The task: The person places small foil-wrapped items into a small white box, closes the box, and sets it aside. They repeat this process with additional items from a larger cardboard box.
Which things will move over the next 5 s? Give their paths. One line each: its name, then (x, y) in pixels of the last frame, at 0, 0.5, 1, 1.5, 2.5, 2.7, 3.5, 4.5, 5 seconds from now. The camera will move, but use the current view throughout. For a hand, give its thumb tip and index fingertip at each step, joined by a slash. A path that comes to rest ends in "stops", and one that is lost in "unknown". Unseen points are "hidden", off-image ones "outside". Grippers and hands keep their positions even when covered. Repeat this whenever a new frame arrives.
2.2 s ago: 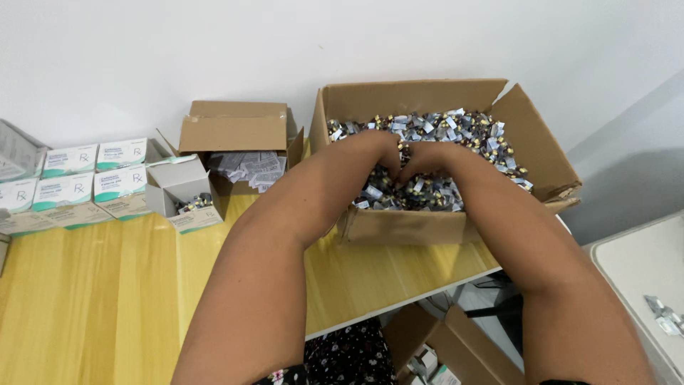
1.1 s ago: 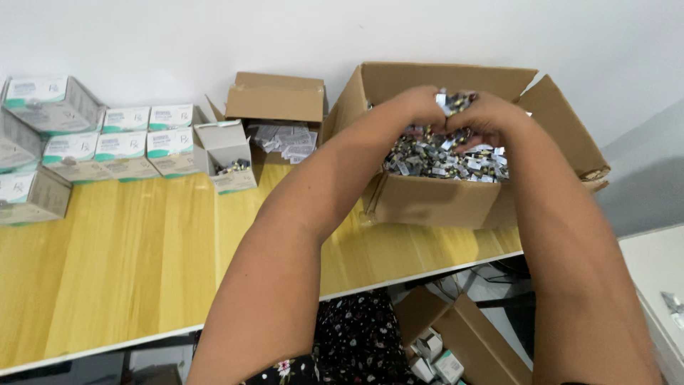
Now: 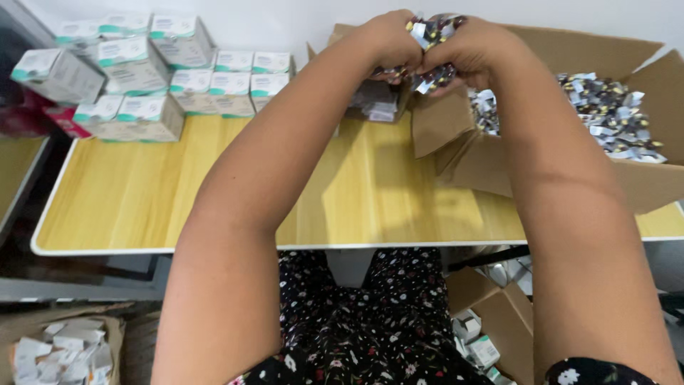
bunch of foil-wrapped capsules: (430, 48) (344, 148) (329, 132) (317, 119) (307, 132) stops
left hand: (412, 68)/(416, 45) (353, 153)/(353, 137) (344, 163)/(344, 131) (337, 151)/(336, 126) (300, 112)/(303, 108) (297, 109)/(300, 106) (314, 77)/(305, 56) (313, 156)/(314, 144) (314, 151)/(315, 139)
right hand: (422, 68)/(418, 55) (357, 156)/(355, 141) (350, 152)/(350, 132) (344, 158)/(348, 132) (358, 130)/(353, 129) (350, 98)/(349, 96) (358, 119)/(354, 110) (340, 123)/(341, 107) (342, 142)/(342, 137)

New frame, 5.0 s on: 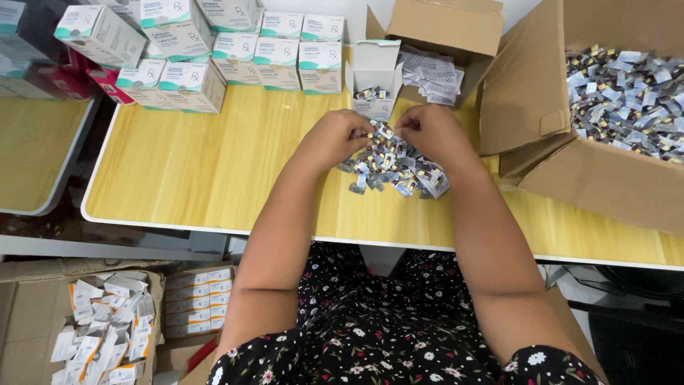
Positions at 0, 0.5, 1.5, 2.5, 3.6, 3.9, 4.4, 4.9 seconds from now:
left hand: (368, 145)/(371, 131) (369, 143)/(370, 131) (369, 100)/(372, 86) (367, 161)/(367, 148) (370, 112)/(370, 106) (361, 179)/(362, 152) (372, 146)/(370, 140) (376, 139)/(374, 134)
right hand: (400, 135)/(400, 129) (386, 142)/(387, 125) (411, 98)/(407, 91) (400, 89)/(411, 69) (397, 118)/(396, 111) (409, 114)/(406, 100) (405, 139)/(397, 129) (406, 89)/(408, 67)

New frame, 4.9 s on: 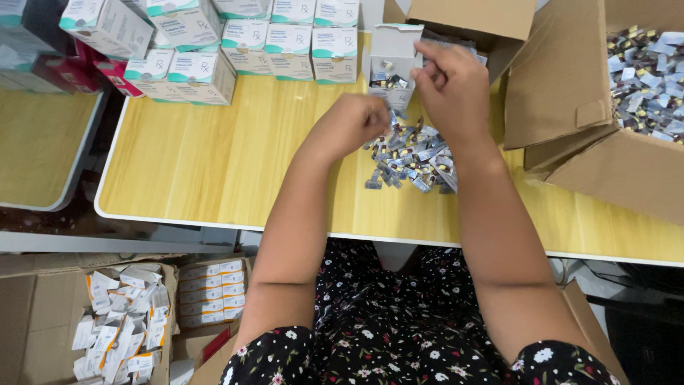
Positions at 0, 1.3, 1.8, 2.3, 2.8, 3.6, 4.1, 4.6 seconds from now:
bunch of foil-wrapped capsules: (410, 156) (410, 156) (410, 156) (410, 156) (410, 156) (410, 156) (410, 156) (392, 162)
folded white paper leaflet: (448, 174) (448, 174) (448, 174) (448, 174) (448, 174) (448, 174) (448, 174) (414, 172)
left hand: (385, 129)/(383, 124) (368, 133)/(371, 127) (385, 94)/(381, 86) (362, 130)/(364, 123) (367, 127)/(365, 123) (377, 143)/(383, 123) (383, 136)/(387, 126) (380, 134)/(388, 125)
right hand: (416, 75)/(418, 52) (406, 74)/(415, 60) (409, 123)/(403, 117) (414, 77)/(419, 55) (407, 139)/(402, 135) (409, 74)/(416, 45) (448, 135)/(463, 100) (398, 146)/(402, 123)

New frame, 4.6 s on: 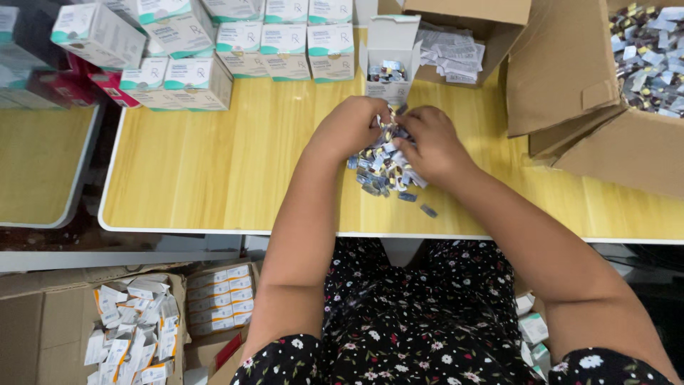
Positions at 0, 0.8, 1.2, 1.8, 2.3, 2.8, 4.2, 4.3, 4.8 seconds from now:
bunch of foil-wrapped capsules: (389, 160) (398, 156) (400, 158) (407, 165) stops
folded white paper leaflet: (411, 169) (419, 170) (412, 165) (422, 169) (437, 109) hidden hidden hidden hidden
left hand: (377, 132)/(385, 122) (383, 75)/(386, 64) (398, 143)/(409, 123) (385, 148)/(395, 135) (386, 157)/(395, 139) (386, 149)/(394, 140) (383, 71)/(377, 63) (378, 81)/(371, 73) (383, 155)/(382, 120)
right hand: (396, 143)/(399, 120) (423, 121)/(423, 98) (423, 179)/(418, 148) (419, 187)/(444, 172) (453, 116)/(457, 109) (426, 131)/(434, 109) (398, 143)/(396, 126) (400, 141)/(399, 128) (404, 88)/(404, 77)

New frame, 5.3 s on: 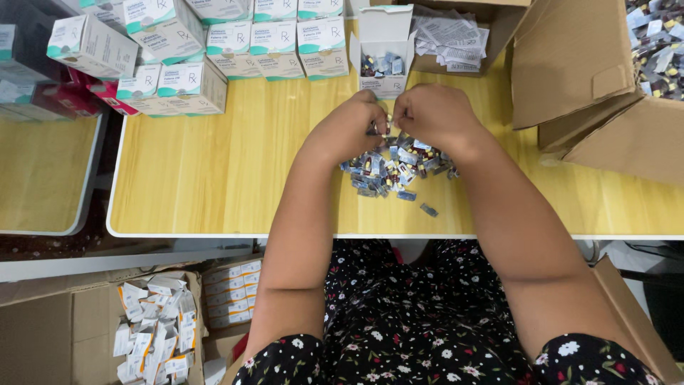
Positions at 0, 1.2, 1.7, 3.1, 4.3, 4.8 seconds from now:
left hand: (378, 147)/(381, 131) (371, 136)/(361, 122) (367, 128)/(365, 120) (372, 115)/(379, 102) (363, 163)/(365, 119) (368, 134)/(368, 123)
right hand: (402, 122)/(400, 119) (396, 82)/(405, 63) (410, 118)/(406, 112) (406, 106)/(402, 99) (397, 150)/(387, 119) (389, 132)/(388, 119)

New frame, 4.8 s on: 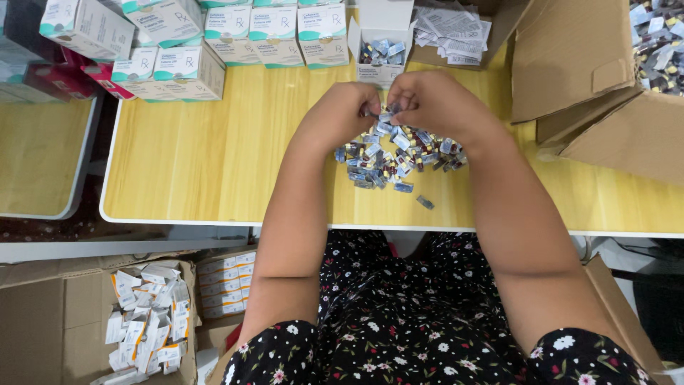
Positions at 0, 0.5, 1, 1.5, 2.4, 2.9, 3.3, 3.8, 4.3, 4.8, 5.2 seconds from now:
bunch of foil-wrapped capsules: (395, 151) (395, 151) (395, 151) (395, 151) (395, 151) (395, 151) (400, 143) (387, 132) (388, 148) stops
single foil-wrapped capsule: (389, 112) (388, 84) (404, 34) hidden hidden hidden hidden hidden hidden hidden hidden
single foil-wrapped capsule: (370, 112) (374, 90) (378, 92) (374, 77) (375, 49) hidden hidden hidden hidden hidden hidden
left hand: (373, 124)/(374, 113) (384, 97)/(377, 90) (381, 105)/(381, 91) (371, 65)/(364, 56) (365, 47)/(364, 43) (374, 67)/(382, 62) (374, 195)/(363, 106) (383, 172)/(379, 120) (375, 142)/(377, 133) (372, 130)/(371, 125) (372, 61)/(367, 57)
right hand: (395, 123)/(394, 109) (391, 77)/(397, 63) (402, 59)/(408, 37) (377, 91)/(375, 72) (403, 49)/(408, 30) (443, 64)/(437, 56) (439, 210)/(464, 121) (403, 160)/(409, 98) (423, 104)/(418, 97) (403, 55)/(404, 34) (396, 107)/(401, 90)

